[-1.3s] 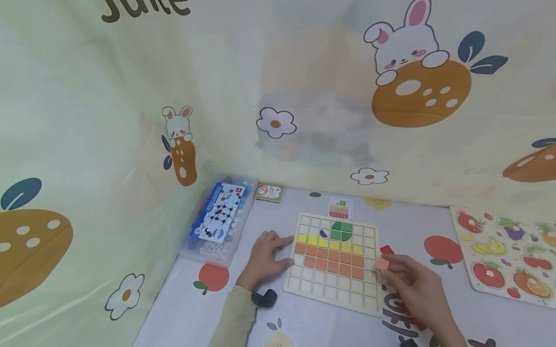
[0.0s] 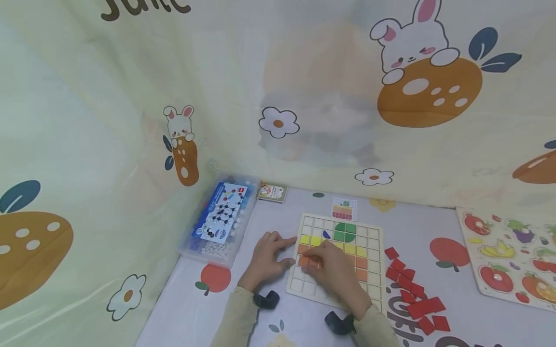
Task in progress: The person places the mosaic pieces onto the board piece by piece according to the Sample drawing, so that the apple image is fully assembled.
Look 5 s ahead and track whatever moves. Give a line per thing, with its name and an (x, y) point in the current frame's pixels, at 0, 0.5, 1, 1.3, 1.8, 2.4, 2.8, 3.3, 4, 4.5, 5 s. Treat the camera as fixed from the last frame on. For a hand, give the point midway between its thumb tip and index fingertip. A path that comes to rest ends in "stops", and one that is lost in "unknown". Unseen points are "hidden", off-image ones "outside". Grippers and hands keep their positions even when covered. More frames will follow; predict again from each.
red square tile: (391, 254) (391, 254) (391, 254) (391, 254) (390, 255) (392, 257) (394, 254) (364, 247) (312, 267) (301, 269) (298, 271)
right hand: (311, 258) (311, 257) (320, 255) (363, 250) (394, 254) (395, 254) (396, 248) (368, 245) (319, 265) (310, 267) (309, 268)

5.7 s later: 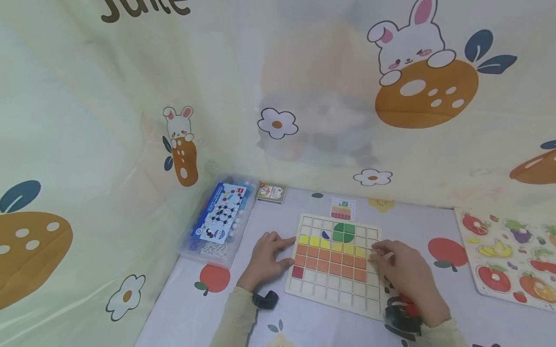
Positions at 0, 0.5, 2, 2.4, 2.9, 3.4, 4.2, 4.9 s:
red square tile: (398, 268) (398, 268) (355, 260) (329, 268) (312, 275) stops
right hand: (376, 251) (401, 264) (360, 258) (335, 265) (320, 273) (322, 273) (343, 264) (395, 277)

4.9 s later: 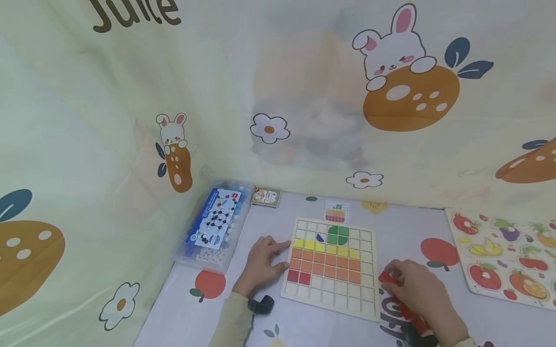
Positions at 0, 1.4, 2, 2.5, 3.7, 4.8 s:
red square tile: (385, 278) (349, 268) (319, 281) stops
red square tile: (396, 285) (396, 285) (396, 285) (396, 285) (397, 287) (392, 266)
right hand: (389, 278) (353, 267) (328, 280) (327, 279) (398, 280) (394, 263)

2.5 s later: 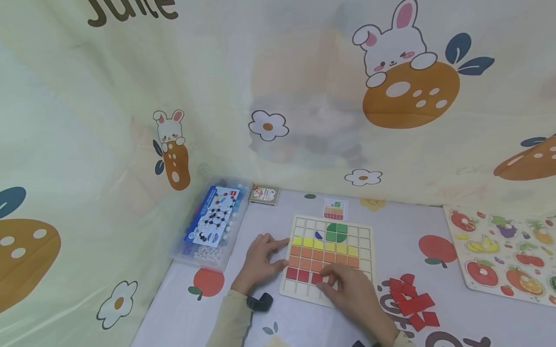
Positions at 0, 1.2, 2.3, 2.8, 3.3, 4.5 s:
red square tile: (395, 284) (395, 284) (390, 263) (360, 269) (334, 281) (328, 281)
right hand: (326, 277) (396, 277) (393, 261) (367, 266) (341, 278) (349, 275)

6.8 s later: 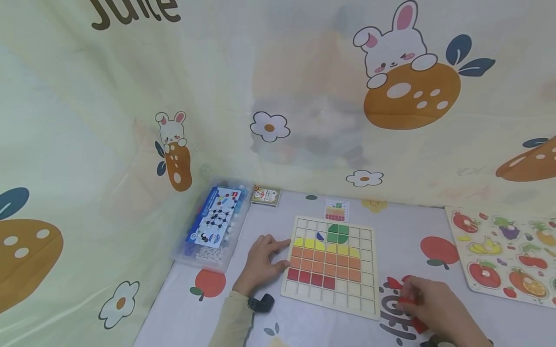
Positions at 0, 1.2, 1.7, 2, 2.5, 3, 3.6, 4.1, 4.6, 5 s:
red square tile: (405, 300) (354, 283) (344, 284) stops
red square tile: (429, 302) (429, 302) (429, 302) (429, 302) (429, 302) (429, 302) (429, 302) (432, 303) (411, 280) (376, 280)
right hand: (401, 297) (359, 280) (350, 282) (352, 280) (350, 282) (378, 277) (430, 296) (431, 299) (413, 270) (383, 278)

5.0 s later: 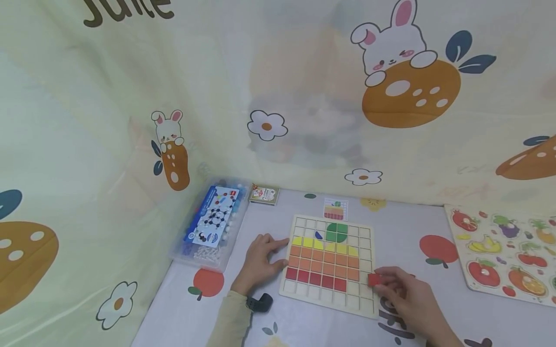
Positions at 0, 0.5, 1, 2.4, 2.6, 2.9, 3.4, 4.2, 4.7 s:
red square tile: (374, 280) (356, 287) stops
red square tile: (432, 320) (432, 320) (432, 320) (435, 321) (431, 314) (405, 303) (339, 291) (291, 286) (289, 286)
right hand: (381, 277) (362, 285) (362, 285) (436, 317) (429, 302) (405, 295) (345, 288) (301, 285) (299, 285)

